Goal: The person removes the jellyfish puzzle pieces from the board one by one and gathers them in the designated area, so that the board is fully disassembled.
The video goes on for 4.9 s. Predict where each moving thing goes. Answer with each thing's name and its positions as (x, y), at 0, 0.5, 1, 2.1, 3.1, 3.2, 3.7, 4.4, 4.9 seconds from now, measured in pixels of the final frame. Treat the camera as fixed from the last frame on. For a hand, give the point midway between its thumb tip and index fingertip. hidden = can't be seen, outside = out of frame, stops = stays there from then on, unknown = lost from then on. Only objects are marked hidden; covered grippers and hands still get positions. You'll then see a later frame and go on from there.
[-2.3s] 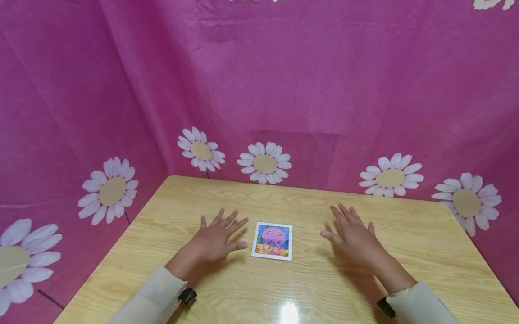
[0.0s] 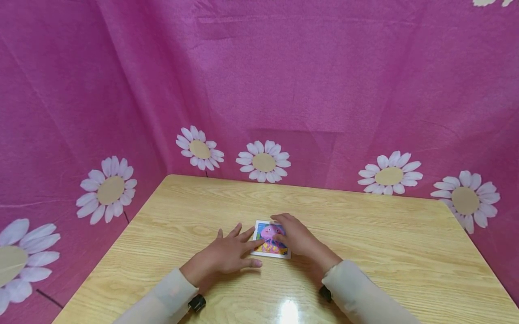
blue and pink corner puzzle piece: (263, 229) (263, 229) (263, 229) (263, 227) (263, 227) (263, 227) (263, 226) (267, 225) (276, 224)

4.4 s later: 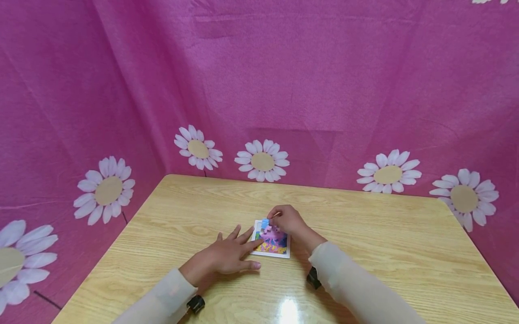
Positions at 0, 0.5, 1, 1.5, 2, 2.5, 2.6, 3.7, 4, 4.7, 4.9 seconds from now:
blue and pink corner puzzle piece: (266, 224) (275, 223) (287, 224) (295, 227) stops
right hand: (272, 219) (281, 218) (292, 219) (300, 220) (302, 222) (302, 223) (302, 223) (295, 217) (287, 217) (276, 222) (272, 223)

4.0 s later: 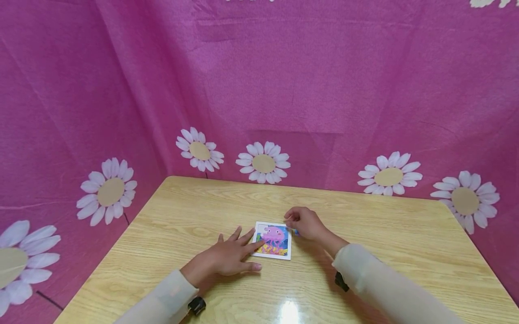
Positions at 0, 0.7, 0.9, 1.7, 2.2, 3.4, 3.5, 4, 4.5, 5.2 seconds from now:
pink jellyfish face puzzle piece: (273, 230) (273, 230) (273, 230) (271, 230) (270, 228) (272, 228) (272, 228) (273, 228) (280, 227) (299, 226)
right hand: (288, 219) (277, 223) (273, 225) (271, 230) (270, 227) (274, 224) (274, 224) (275, 223) (284, 220) (301, 220)

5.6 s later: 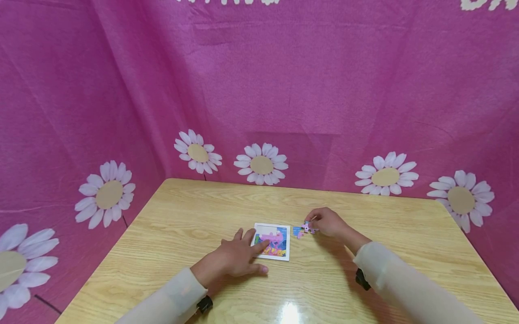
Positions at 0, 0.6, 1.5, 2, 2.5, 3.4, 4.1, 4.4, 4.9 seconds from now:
right hand: (309, 222) (313, 224) (313, 227) (313, 226) (311, 223) (292, 222) (282, 230) stops

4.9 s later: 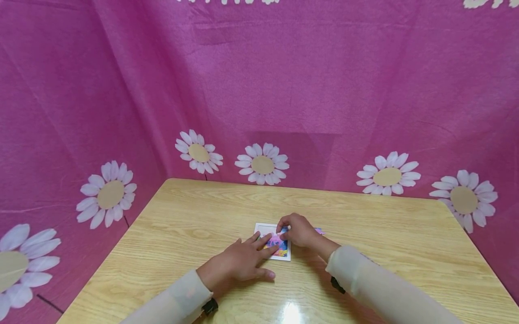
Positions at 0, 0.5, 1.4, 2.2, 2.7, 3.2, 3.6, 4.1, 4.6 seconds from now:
blue corner puzzle piece with pink patch: (284, 230) (283, 230) (283, 229) (295, 229) (305, 228) (315, 228) (325, 228) (332, 230) (333, 231)
right hand: (282, 232) (283, 227) (284, 225) (296, 222) (305, 221) (314, 221) (322, 222) (329, 224) (331, 225)

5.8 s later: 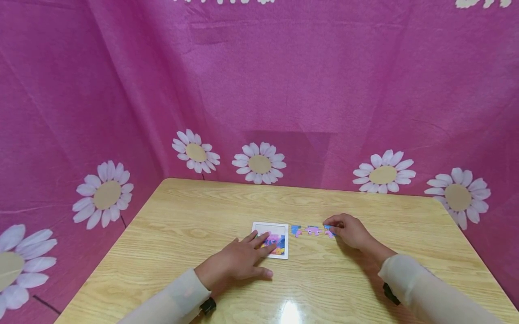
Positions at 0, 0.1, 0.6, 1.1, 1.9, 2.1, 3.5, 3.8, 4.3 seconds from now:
right hand: (327, 224) (327, 224) (328, 223) (327, 220) (313, 215) (308, 215) (272, 227) (268, 230) (265, 233)

